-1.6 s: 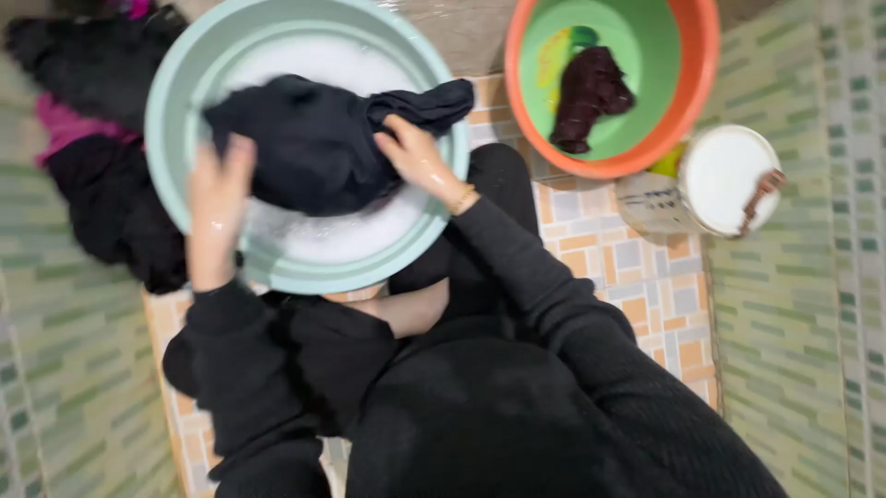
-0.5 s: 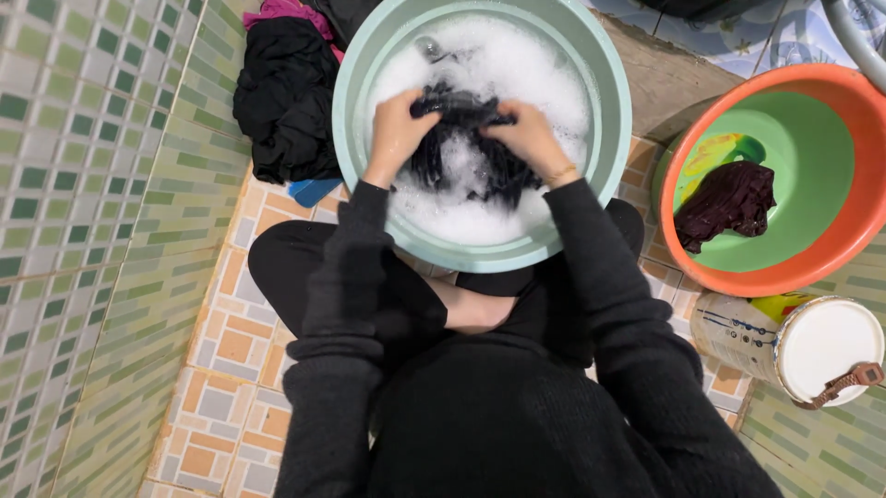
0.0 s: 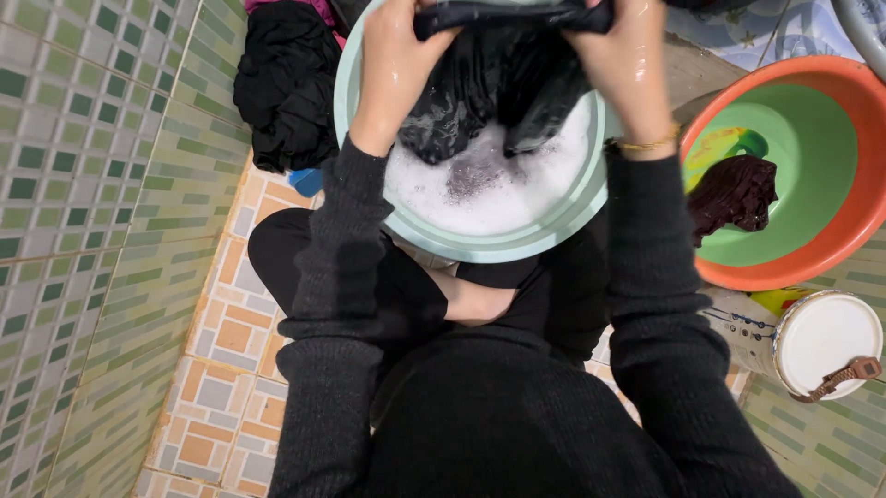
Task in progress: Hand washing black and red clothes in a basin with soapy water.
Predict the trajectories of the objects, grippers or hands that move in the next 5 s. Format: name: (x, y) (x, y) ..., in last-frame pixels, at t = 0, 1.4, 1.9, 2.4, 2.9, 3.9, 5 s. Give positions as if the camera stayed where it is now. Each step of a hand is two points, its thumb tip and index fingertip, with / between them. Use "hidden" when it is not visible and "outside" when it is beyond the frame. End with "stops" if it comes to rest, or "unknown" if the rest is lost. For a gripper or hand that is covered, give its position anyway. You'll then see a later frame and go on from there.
black garment: (496, 69) (513, 51) (488, 80) (474, 101) (495, 114) (530, 129) (553, 95)
left hand: (450, 35)/(425, 18) (390, 15)/outside (423, 9)/outside (467, 195)/(449, 152) (451, 164)/(456, 143) (465, 154)/(447, 138) (481, 32)/(474, 21)
right hand: (572, 28)/(594, 10) (626, 9)/outside (570, 71)/(581, 41) (493, 184)/(493, 185) (571, 79)/(562, 73) (672, 94)/(663, 71) (654, 70)/(646, 69)

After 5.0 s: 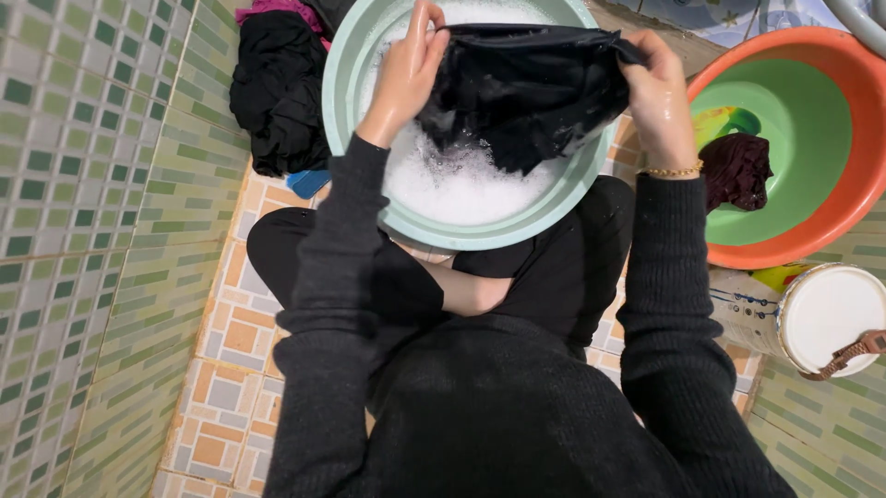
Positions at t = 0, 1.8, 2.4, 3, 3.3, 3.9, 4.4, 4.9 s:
black garment: (523, 90) (507, 48) (456, 107) (457, 121) (453, 124) (483, 118) (445, 118) (488, 125)
left hand: (445, 33)/(437, 23) outside (445, 132)/(418, 99) (430, 83)/(444, 74) (435, 93)/(446, 86) (482, 116)/(467, 80) (424, 95)/(391, 90) (419, 80)/(434, 77)
right hand: (621, 57)/(614, 56) outside (460, 105)/(462, 77) (441, 84)/(442, 67) (445, 95)/(445, 78) (495, 91)/(493, 80) (445, 104)/(441, 77) (411, 103)/(418, 110)

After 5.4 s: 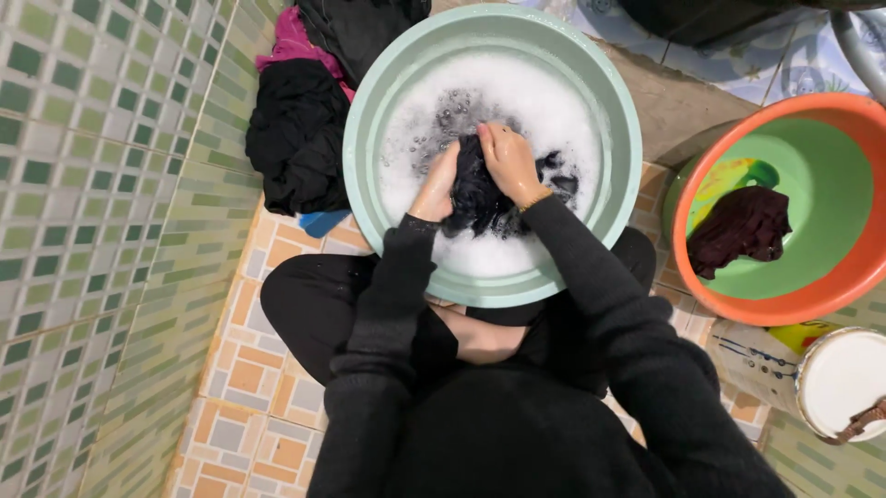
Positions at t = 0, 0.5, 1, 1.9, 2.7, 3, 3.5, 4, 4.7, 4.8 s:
black garment: (476, 183) (513, 173) (468, 180) (478, 169) (479, 159) (471, 187) (506, 176) (467, 174) (482, 183) (471, 184)
left hand: (460, 132)/(476, 138) (482, 177)/(485, 153) (441, 143)/(444, 135) (475, 162)/(469, 152) (445, 148)/(434, 113) (460, 157)/(445, 137) (458, 151)/(466, 137) (437, 145)/(429, 127) (458, 155)/(454, 152) (453, 162)/(441, 140)
right hand: (478, 127)/(484, 125) (538, 139)/(532, 128) (454, 157)/(454, 132) (485, 121)/(492, 117) (492, 124)/(496, 100) (464, 151)/(464, 153) (429, 160)/(439, 166) (483, 170)/(500, 123) (491, 142)/(500, 120) (483, 159)/(491, 131)

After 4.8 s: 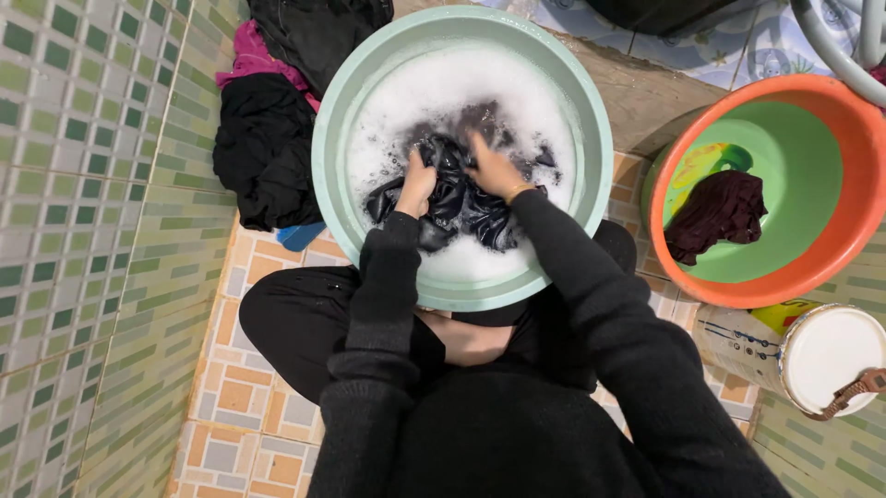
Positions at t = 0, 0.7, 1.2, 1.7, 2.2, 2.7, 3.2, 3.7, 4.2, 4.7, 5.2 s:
black garment: (454, 187) (475, 192) (460, 180) (444, 179) (451, 186) (486, 189) (457, 182) (445, 178) (445, 159) (441, 182) (450, 171)
left hand: (434, 167)/(421, 145) (434, 153)/(444, 142) (440, 177)/(445, 134) (451, 152)/(456, 140) (440, 160)/(430, 148) (431, 162)/(442, 159) (459, 176)/(445, 152) (417, 129)/(428, 129) (411, 158)/(412, 127) (427, 141)/(442, 143) (442, 124)/(451, 130)
right hand: (463, 162)/(469, 133) (412, 164)/(423, 166) (472, 109)/(476, 118) (474, 198)/(471, 177) (464, 152)/(463, 126) (409, 183)/(421, 185) (457, 121)/(467, 132) (485, 183)/(513, 181) (470, 142)/(480, 126) (428, 143)/(428, 143) (463, 133)/(452, 129)

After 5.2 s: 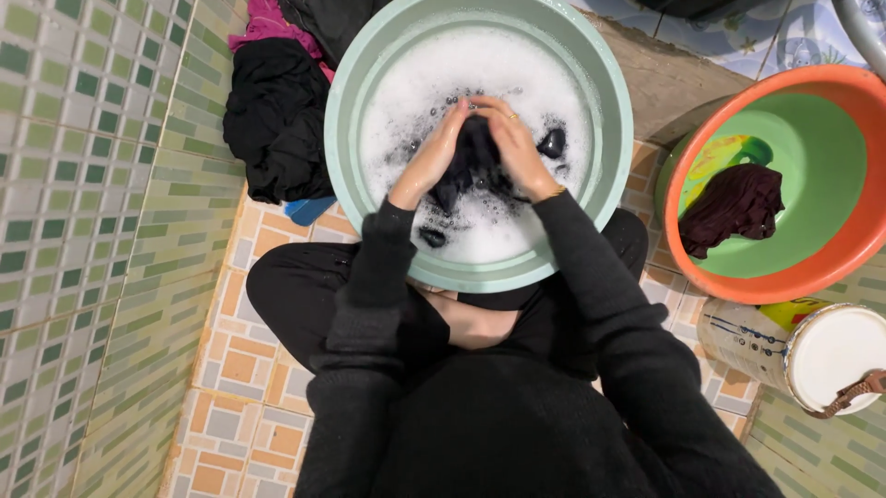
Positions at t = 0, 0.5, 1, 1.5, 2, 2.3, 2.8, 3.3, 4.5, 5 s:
black garment: (471, 159) (503, 144) (482, 142) (461, 173) (452, 169) (483, 136) (485, 108) (486, 76) (470, 182) (483, 138)
left hand: (467, 109)/(473, 117) (488, 161)/(491, 137) (462, 124)/(451, 114) (437, 119)/(441, 121) (445, 117)/(458, 122) (436, 133)/(429, 105) unknown
right hand: (486, 119)/(475, 115) (535, 130)/(532, 128) (525, 94)/(536, 66) (434, 138)/(445, 109) (452, 119)/(469, 127) (572, 31)/(559, 48) unknown

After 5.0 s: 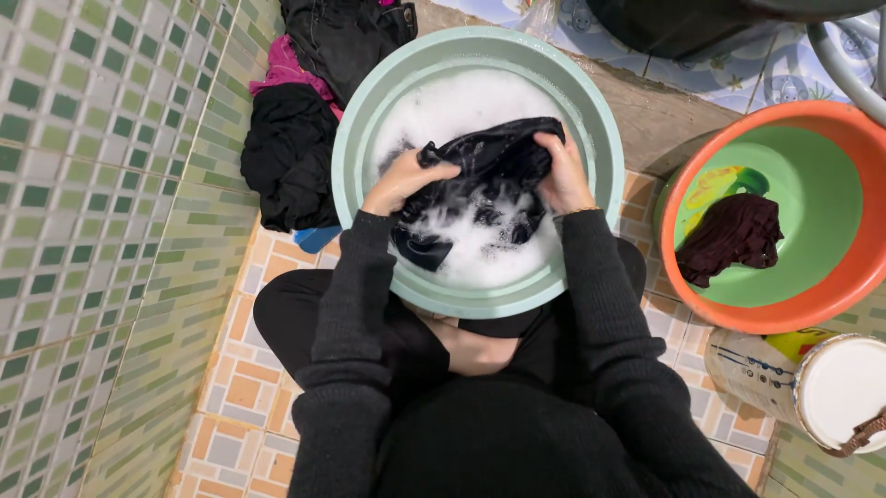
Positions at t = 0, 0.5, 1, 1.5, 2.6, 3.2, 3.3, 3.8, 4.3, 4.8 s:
black garment: (485, 173) (470, 202) (459, 209) (497, 181) (448, 190) (451, 216) (451, 231) (451, 193) (476, 179) (488, 199)
left hand: (456, 177)/(452, 170) (458, 156)/(474, 157) (453, 159)/(459, 167) (431, 217)/(425, 206) (434, 167)/(418, 153) (434, 158)/(451, 160) (434, 163)/(450, 163) (457, 147)/(454, 153) (455, 164)/(444, 158) (441, 153)/(459, 152)
right hand: (532, 136)/(529, 124) (473, 142)/(483, 153) (481, 187)/(462, 173) (549, 138)/(568, 116) (459, 157)/(474, 132) (425, 158)/(434, 163) (424, 168)/(436, 177) (448, 193)/(451, 171) (511, 129)/(514, 114) (437, 182)/(445, 177)

